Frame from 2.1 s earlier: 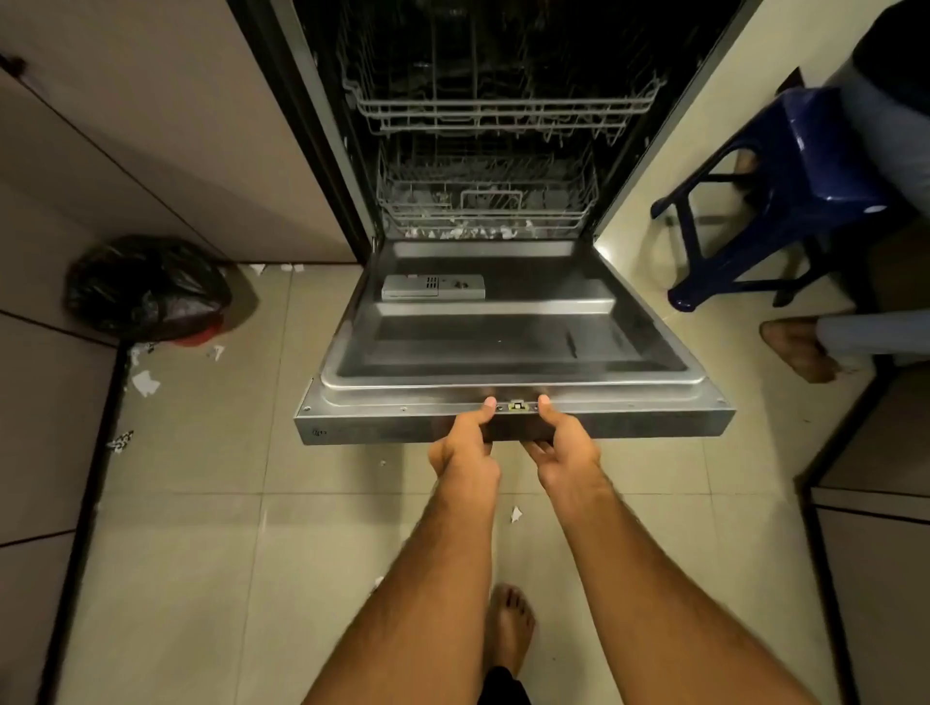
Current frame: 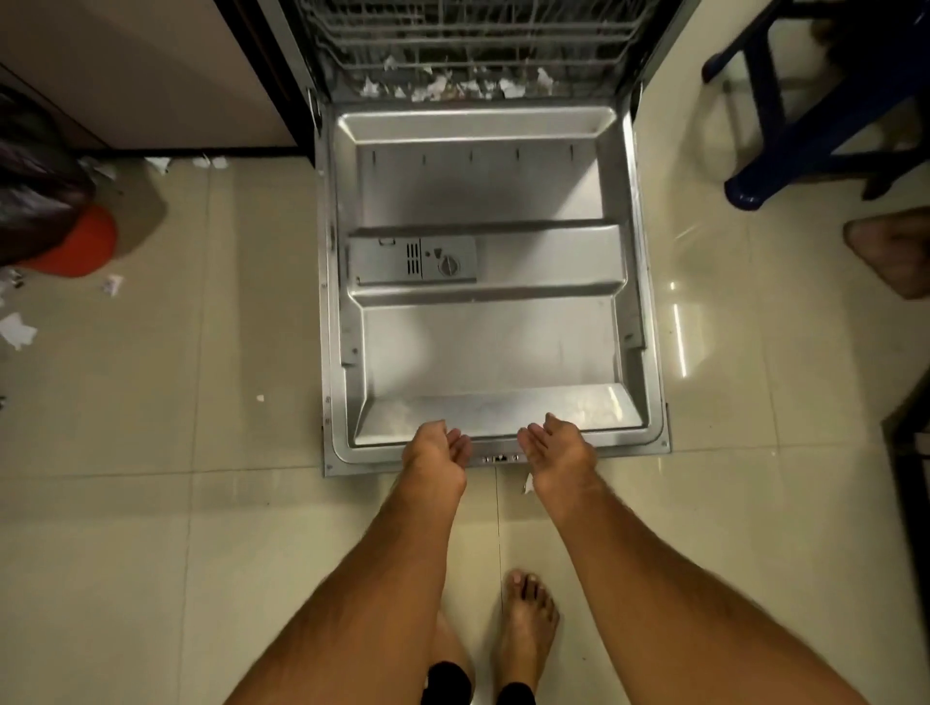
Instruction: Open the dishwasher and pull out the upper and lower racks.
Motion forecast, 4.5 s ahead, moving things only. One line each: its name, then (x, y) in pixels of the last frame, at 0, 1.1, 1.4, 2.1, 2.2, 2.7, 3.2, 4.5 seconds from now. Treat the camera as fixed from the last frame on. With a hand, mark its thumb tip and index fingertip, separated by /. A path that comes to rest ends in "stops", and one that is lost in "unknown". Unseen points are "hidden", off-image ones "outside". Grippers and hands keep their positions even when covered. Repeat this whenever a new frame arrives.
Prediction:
lower wire rack with tines: (477, 36) (477, 36) (481, 37) (483, 99) (486, 111) (491, 187) (494, 226) (496, 262)
left hand: (449, 426)/(459, 430) outside outside (463, 135)/(472, 121) (465, 163)/(474, 150) (474, 306)/(484, 298) (480, 362)/(493, 356) (389, 59)/(421, 60)
right hand: (548, 430)/(533, 428) outside outside (543, 121)/(535, 119) (544, 150)/(541, 149) (552, 295)/(539, 296) (559, 352)/(543, 355) (604, 53)/(570, 67)

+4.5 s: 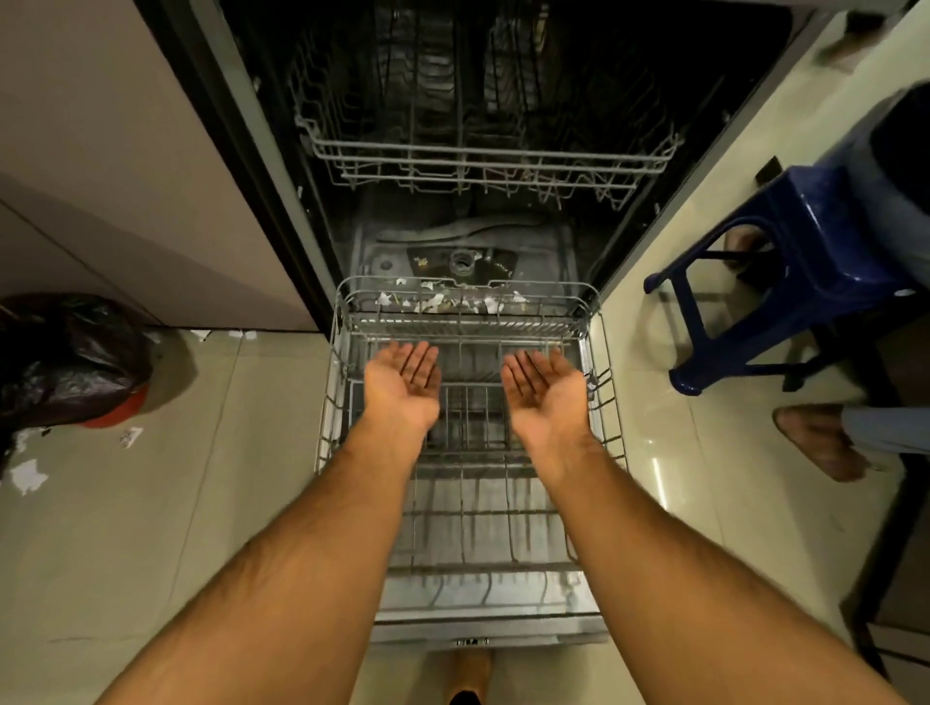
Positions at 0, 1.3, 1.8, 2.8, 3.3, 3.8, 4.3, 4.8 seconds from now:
upper wire rack with spray arm: (480, 102) (477, 139) (477, 192) (488, 255) (486, 301) (488, 331) (488, 336) (523, 289)
left hand: (399, 347)/(421, 341) (408, 211)/(441, 208) (410, 302)/(434, 297) (402, 419)/(432, 420) (395, 490)/(430, 494) (397, 540)/(439, 541) (394, 554)/(432, 530) (247, 642)/(278, 627)
right hand: (545, 356)/(524, 354) (566, 212)/(524, 207) (568, 299)/(536, 291) (585, 416)/(541, 408) (593, 493)/(550, 482) (604, 543)/(562, 539) (594, 562)/(549, 541) (482, 635)/(471, 597)

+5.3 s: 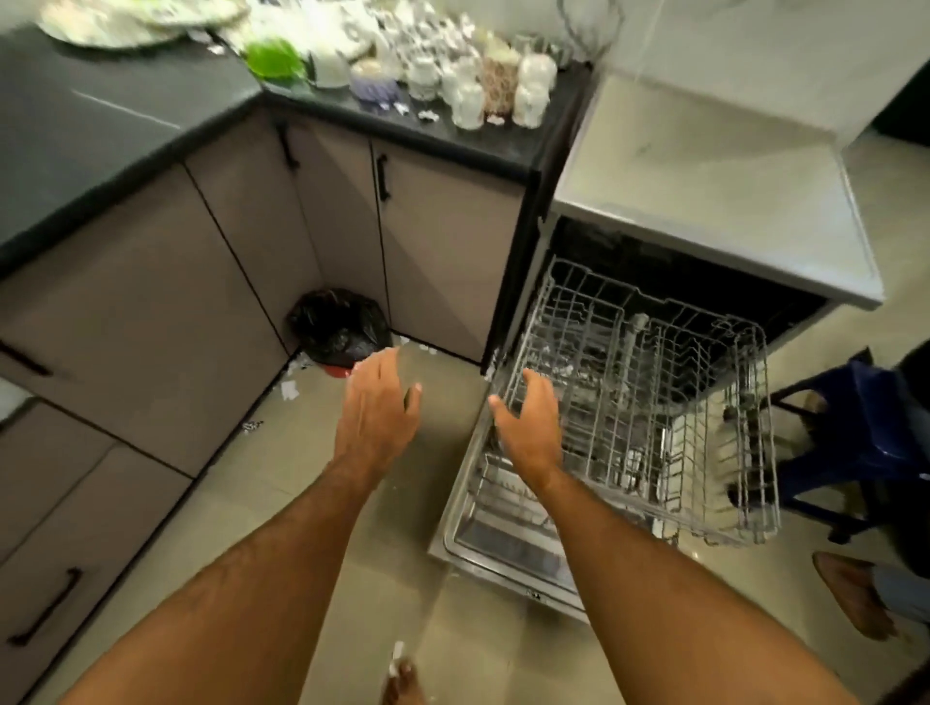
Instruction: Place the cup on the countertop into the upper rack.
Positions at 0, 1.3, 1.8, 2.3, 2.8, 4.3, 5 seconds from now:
white cup with orange motif: (468, 106) (468, 106) (468, 106) (468, 103) (480, 98) (639, 457) (631, 473)
left hand: (414, 385)/(392, 351) (379, 56)/(360, 19) (436, 79)/(435, 62) (452, 100)/(454, 85) (463, 91)/(468, 71) (616, 446)/(657, 437) (634, 463)/(658, 469)
right hand: (493, 395)/(524, 372) (429, 80)/(460, 40) (453, 105)/(486, 74) (460, 113)/(478, 82) (468, 114)/(493, 79) (619, 467)/(668, 458) (615, 479)/(655, 471)

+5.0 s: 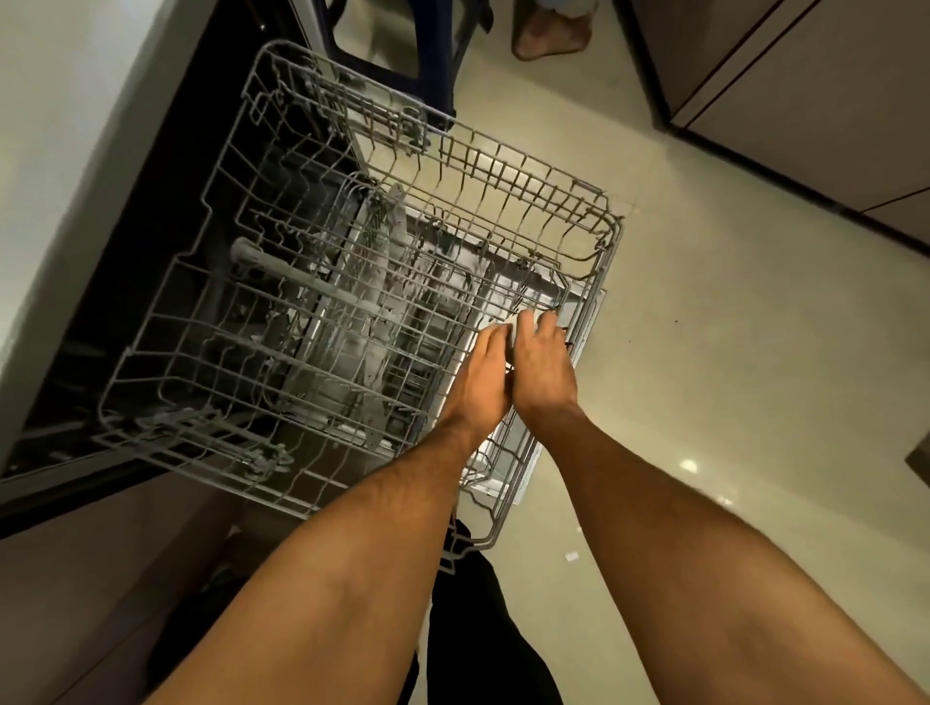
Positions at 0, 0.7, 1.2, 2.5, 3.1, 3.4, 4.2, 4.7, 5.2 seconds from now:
white cup with orange motif: (513, 349) (512, 337) (529, 335) stops
white teacup: outside outside outside outside outside outside outside outside (391, 417)
left hand: (516, 361)/(523, 326) (483, 376)/(476, 324) (386, 407)/(360, 355) outside outside outside outside outside (377, 452)/(369, 387)
right hand: (524, 379)/(520, 324) (515, 367)/(523, 318) (452, 413)/(448, 361) outside outside outside outside outside (398, 452)/(405, 370)

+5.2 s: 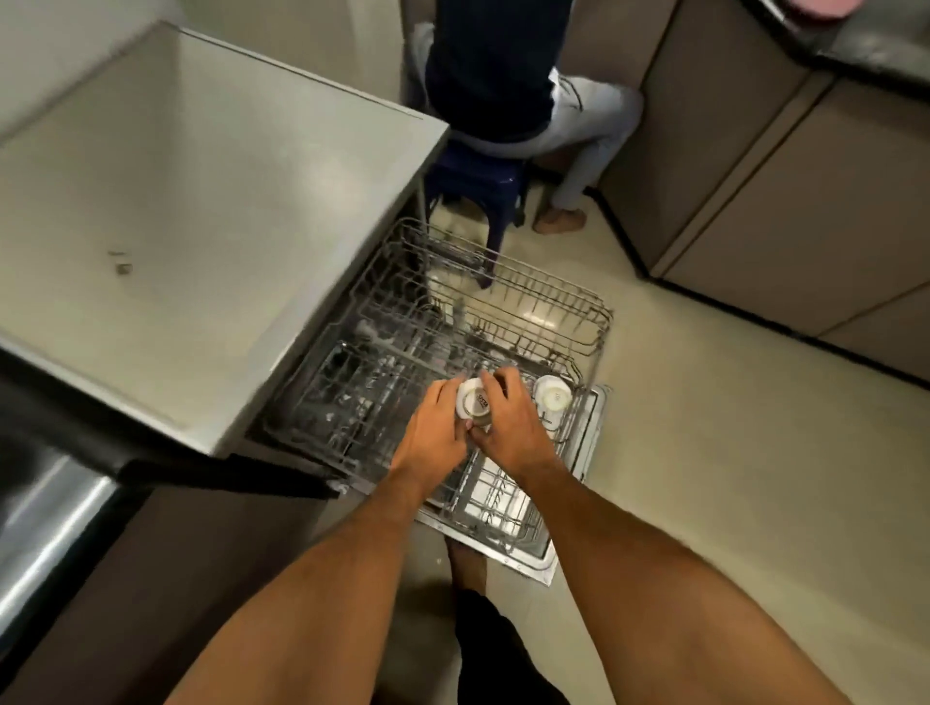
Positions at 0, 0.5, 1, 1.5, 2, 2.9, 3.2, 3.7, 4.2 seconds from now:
white teacup: (474, 401) (517, 388) (510, 388) (510, 385) (510, 383) (522, 380) stops
left hand: (464, 422)/(462, 380) (510, 409)/(510, 369) (506, 414)/(501, 363) (508, 403)/(498, 362) (493, 412)/(486, 366) (81, 546)/(30, 494) outside outside outside
right hand: (475, 432)/(483, 373) (521, 411)/(525, 366) (526, 407)/(517, 357) (518, 406)/(514, 355) (520, 407)/(515, 362) (192, 503)/(164, 446) outside outside outside

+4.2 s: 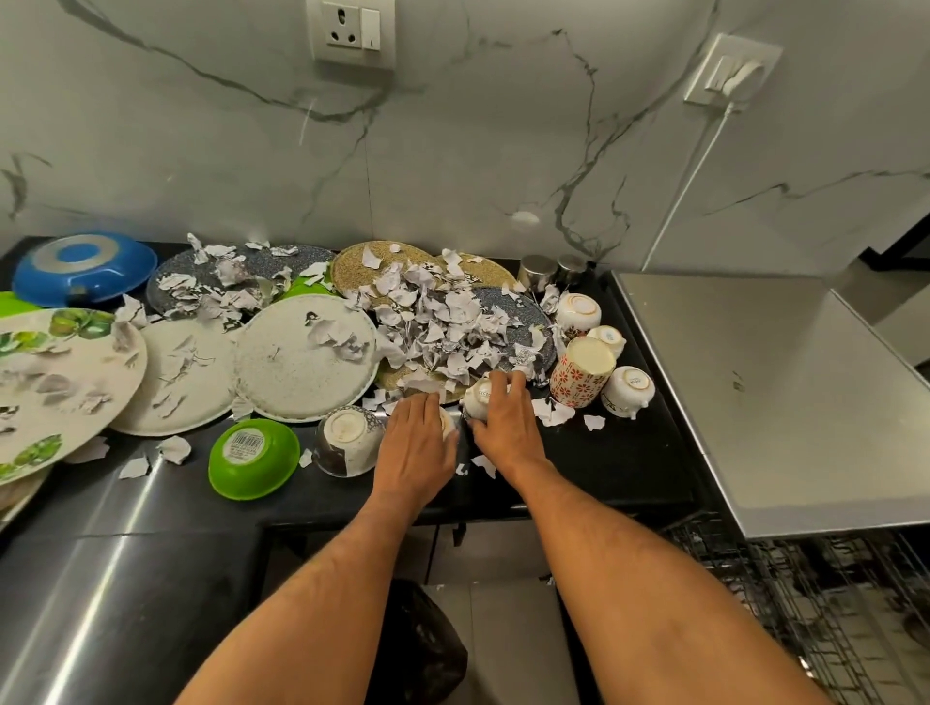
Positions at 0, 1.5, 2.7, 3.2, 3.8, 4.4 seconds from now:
small white cup with dark band: (480, 398) (881, 704) (845, 680) (858, 671) (838, 663) hidden
left hand: (455, 428)/(432, 399) outside/(900, 684) (854, 694)/(854, 663) (871, 680)/(876, 652) (841, 684)/(846, 642) (870, 650)/(874, 612)
right hand: (471, 423)/(489, 382) outside/(895, 685) outside/(866, 656) (863, 694)/(874, 653) (854, 692)/(864, 638) (852, 680)/(890, 638)

